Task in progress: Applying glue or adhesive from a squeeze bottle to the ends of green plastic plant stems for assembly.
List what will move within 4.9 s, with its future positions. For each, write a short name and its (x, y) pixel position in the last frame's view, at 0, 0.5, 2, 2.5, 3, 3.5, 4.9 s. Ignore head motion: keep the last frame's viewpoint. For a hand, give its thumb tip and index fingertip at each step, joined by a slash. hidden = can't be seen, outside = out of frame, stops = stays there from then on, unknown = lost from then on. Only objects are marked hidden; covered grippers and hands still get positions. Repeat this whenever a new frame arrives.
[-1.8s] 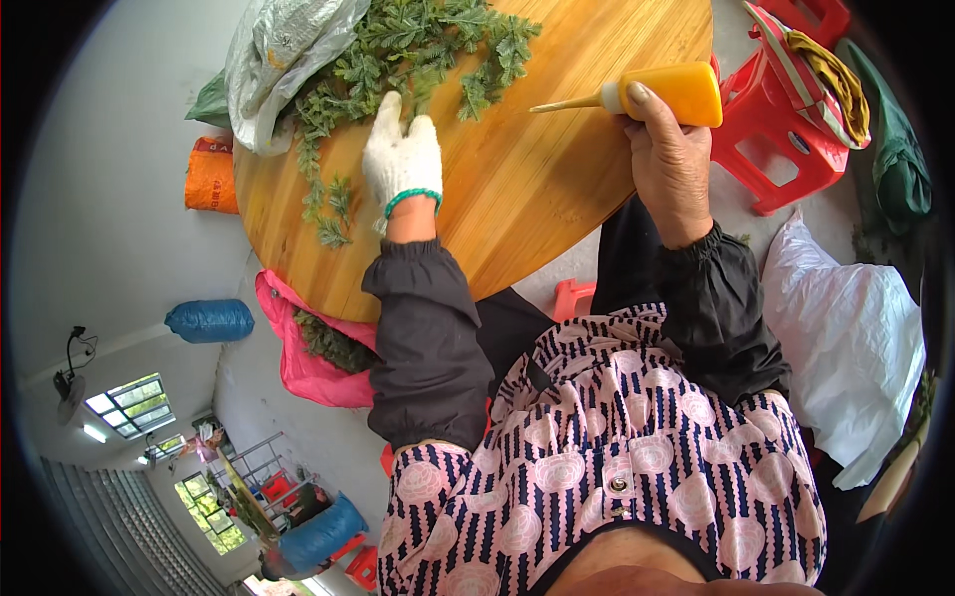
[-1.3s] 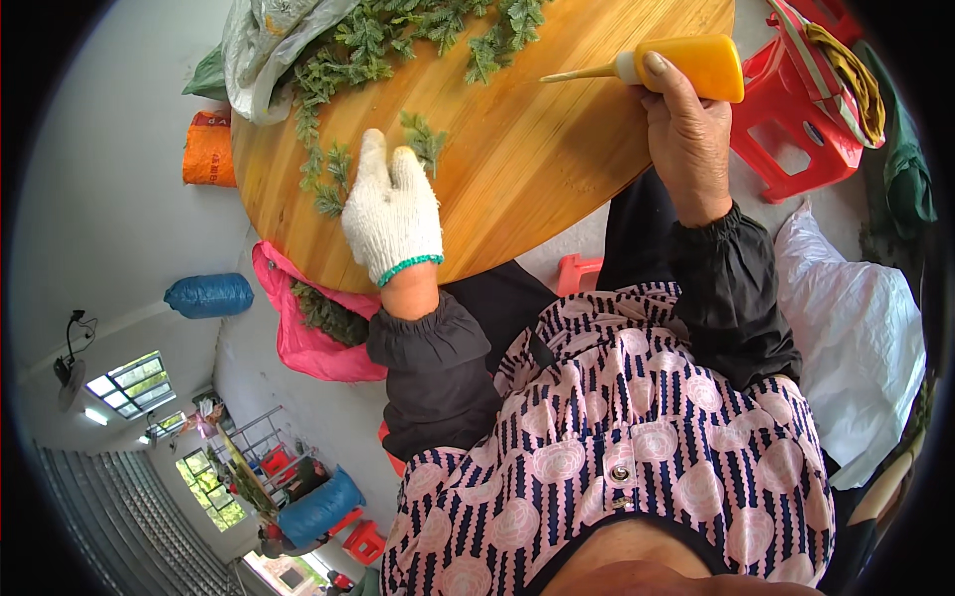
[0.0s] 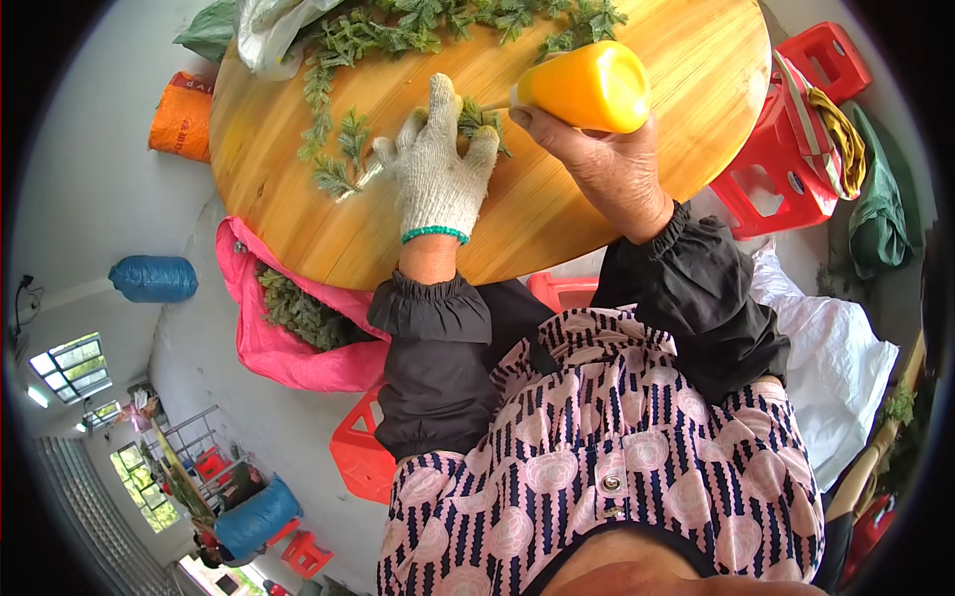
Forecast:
yellow squeeze glue bottle: (583, 88) (574, 91) (591, 145) (592, 165) (594, 161) (680, 145) (709, 115)
left hand: (485, 135)/(437, 83) (490, 132)/(445, 83) (467, 131)/(456, 88) (466, 130)/(459, 91) (466, 126)/(461, 90) (466, 125)/(455, 93) (385, 105)/(392, 78)
right hand: (522, 122)/(531, 90) (507, 124)/(530, 97) (532, 168)/(526, 157) (512, 181)/(552, 124) (535, 176)/(545, 146) (633, 142)/(643, 123) (695, 104)/(684, 89)

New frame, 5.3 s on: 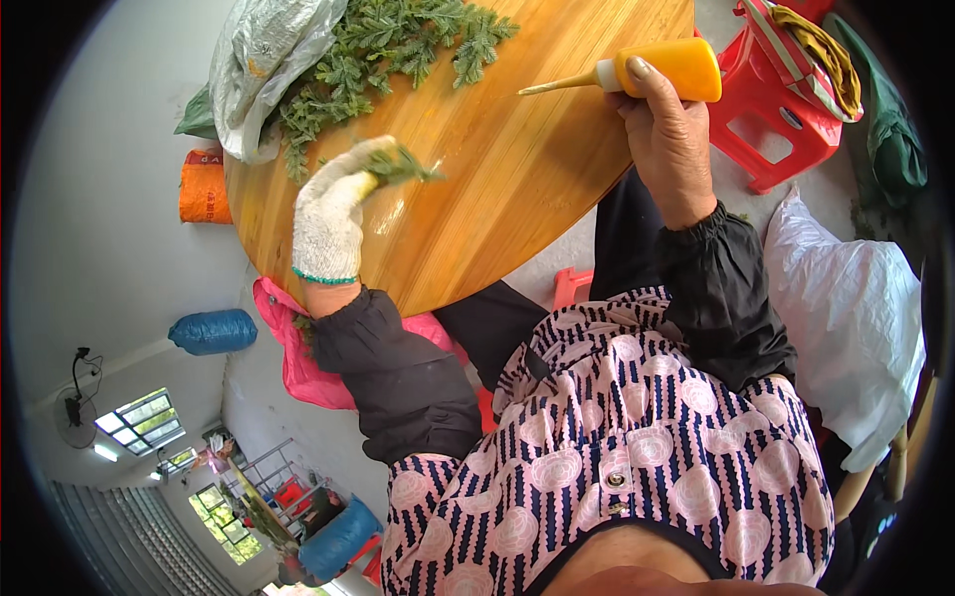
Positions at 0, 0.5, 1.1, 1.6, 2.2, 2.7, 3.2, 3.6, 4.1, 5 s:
yellow squeeze glue bottle: (664, 72) (674, 70) (570, 106) (522, 109) (535, 121) (561, 135) (581, 157) (607, 152) (627, 77) (628, 78)
green plastic plant sprig: (400, 167) (442, 180) (467, 167) (474, 164) (474, 159) (470, 162) (463, 167) (455, 171) (425, 192) hidden
left hand: (348, 170)/(363, 136) (388, 189)/(368, 154) (475, 180)/(421, 132) (483, 174)/(422, 133) (485, 176)/(428, 131) (476, 177)/(430, 131) (461, 180)/(424, 136) (453, 181)/(425, 136) (416, 207)/(406, 177) (394, 137)/(373, 118)
right hand: (643, 61)/(634, 49) (654, 63)/(646, 50) (509, 153)/(512, 97) (470, 167)/(483, 132) (482, 176)/(490, 149) (501, 190)/(519, 150) (529, 199)/(529, 152) (552, 193)/(554, 140) (601, 69)/(598, 53) (601, 83)/(599, 65)

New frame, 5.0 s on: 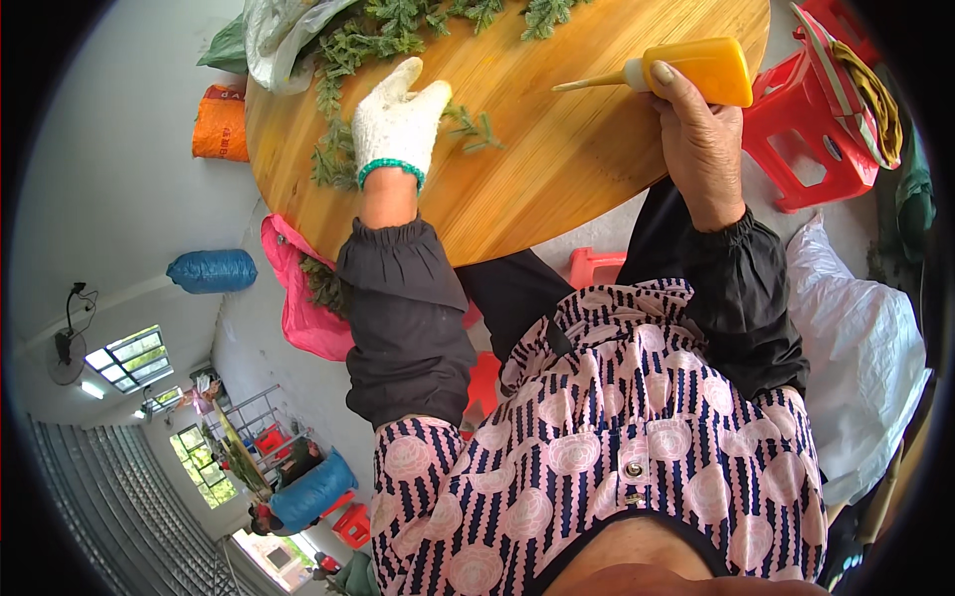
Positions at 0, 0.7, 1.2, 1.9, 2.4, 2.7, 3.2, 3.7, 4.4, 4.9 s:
yellow squeeze glue bottle: (692, 72) (656, 66) (599, 53) (577, 68) (602, 90) (614, 101) (645, 115) (710, 96) (718, 63) (712, 60)
green plastic plant sprig: (473, 130) (501, 107) (515, 99) (505, 102) (503, 100) (504, 101) (501, 104) (499, 106) (356, 126) hidden
left hand: (438, 86)/(416, 64) (496, 119)/(461, 65) (508, 108)/(468, 57) (497, 114)/(463, 64) (502, 114)/(467, 63) (496, 115)/(471, 64) (493, 116)/(469, 66) (495, 118)/(476, 76) (353, 125)/(325, 95) (380, 56)/(350, 35)
right hand: (666, 70)/(664, 53) (602, 81)/(609, 42) (538, 96)/(543, 62) (514, 111)/(527, 82) (554, 126)/(532, 103) (550, 135)/(547, 99) (577, 138)/(588, 90) (670, 91)/(676, 71) (699, 48)/(690, 36) (683, 48)/(674, 42)

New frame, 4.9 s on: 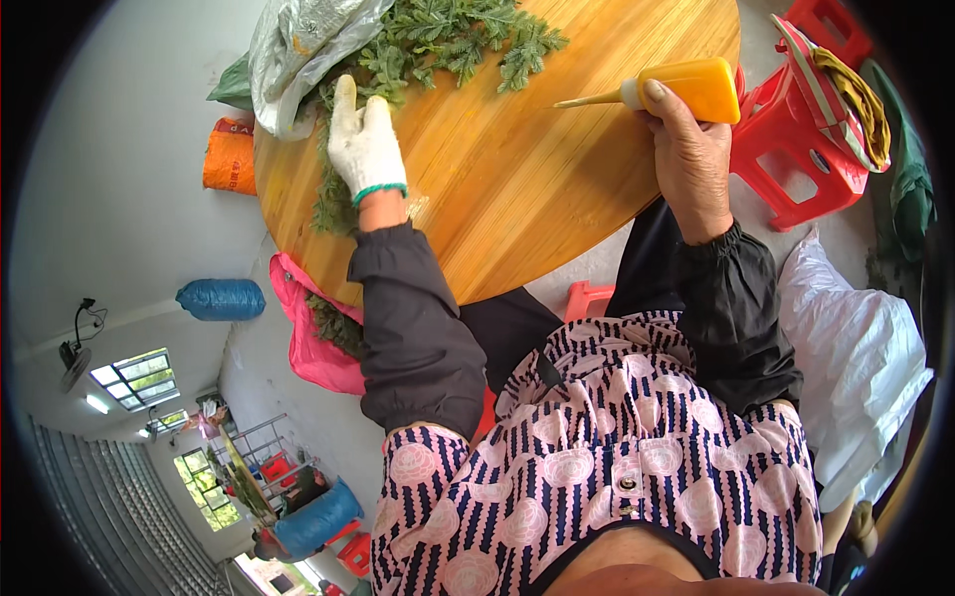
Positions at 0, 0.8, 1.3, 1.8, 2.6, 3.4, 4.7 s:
yellow squeeze glue bottle: (685, 91) (678, 86) (687, 84) (690, 85) (626, 116) (540, 123) (561, 162)
green plastic plant sprig: hidden (380, 124) (462, 179) (455, 190) (482, 171) (498, 161) (495, 168)
left hand: (378, 104)/(350, 82) (353, 144)/(323, 120) (439, 214)/(406, 191) (444, 195)/(433, 153) (471, 171)/(444, 122) (502, 170)/(462, 122) (485, 174)/(473, 132)
right hand: (656, 83)/(649, 77) (653, 80)/(649, 72) (664, 81)/(662, 63) (667, 83)/(661, 65) (578, 136)/(582, 100) (488, 171)/(502, 141) (503, 199)/(507, 174)

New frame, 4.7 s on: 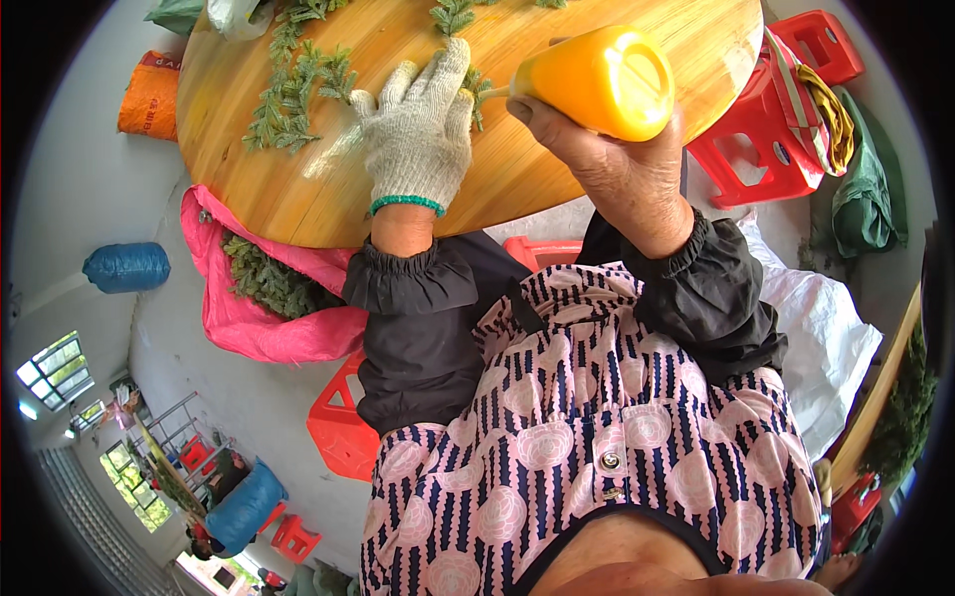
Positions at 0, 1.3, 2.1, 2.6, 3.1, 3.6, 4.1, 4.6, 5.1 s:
yellow squeeze glue bottle: (598, 83) (695, 73) (672, 43) (698, 62) (708, 66) (615, 29) (618, 31) (629, 42) (640, 66)
green plastic plant sprig: (475, 92) (419, 102) hidden hidden hidden hidden hidden hidden hidden
green plastic plant sprig: hidden hidden (382, 28) (468, 55) (483, 59) (486, 57) (501, 55) stops
left hand: (461, 98)/(460, 49) (431, 106)/(417, 68) (383, 62)/(354, 19) (426, 52)/(407, 2) (476, 65)/(472, 9) (486, 70)/(471, 5) (506, 70)/(493, 9) (498, 77)/(493, 13) (494, 77)/(501, 17)
right hand: (517, 111)/(529, 83) (665, 60)/(665, 43) (635, 29)/(631, 21) (678, 50)/(667, 35) (681, 54)/(674, 37) (544, 50)/(560, 20) (542, 50)/(566, 25) (549, 58)/(572, 30) (560, 78)/(574, 64)

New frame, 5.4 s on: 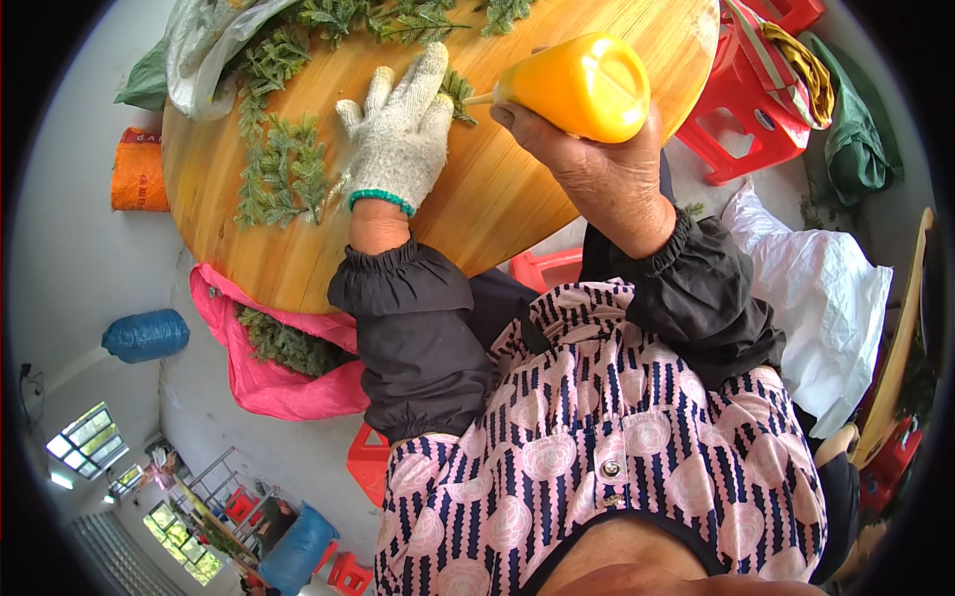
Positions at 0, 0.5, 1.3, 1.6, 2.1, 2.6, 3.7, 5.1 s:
yellow squeeze glue bottle: (577, 88) (590, 111) (666, 59) (661, 57) (652, 55) (653, 54) (633, 62) (571, 53)
green plastic plant sprig: (457, 95) (460, 94) (297, 154) (285, 154) hidden hidden hidden hidden
green plastic plant sprig: hidden hidden hidden hidden (390, 57) (433, 101) (445, 94) (463, 91)
left hand: (444, 105)/(441, 55) (443, 101)/(444, 53) (278, 177)/(278, 127) (226, 169)/(212, 117) (370, 67)/(398, 20) (422, 113)/(420, 54) (446, 98)/(417, 46) (478, 112)/(437, 58)
right hand: (502, 120)/(511, 102) (516, 141)/(533, 100) (635, 49)/(631, 37) (646, 42)/(635, 33) (630, 45)/(620, 37) (633, 47)/(625, 35) (594, 65)/(595, 41) (500, 90)/(513, 59)

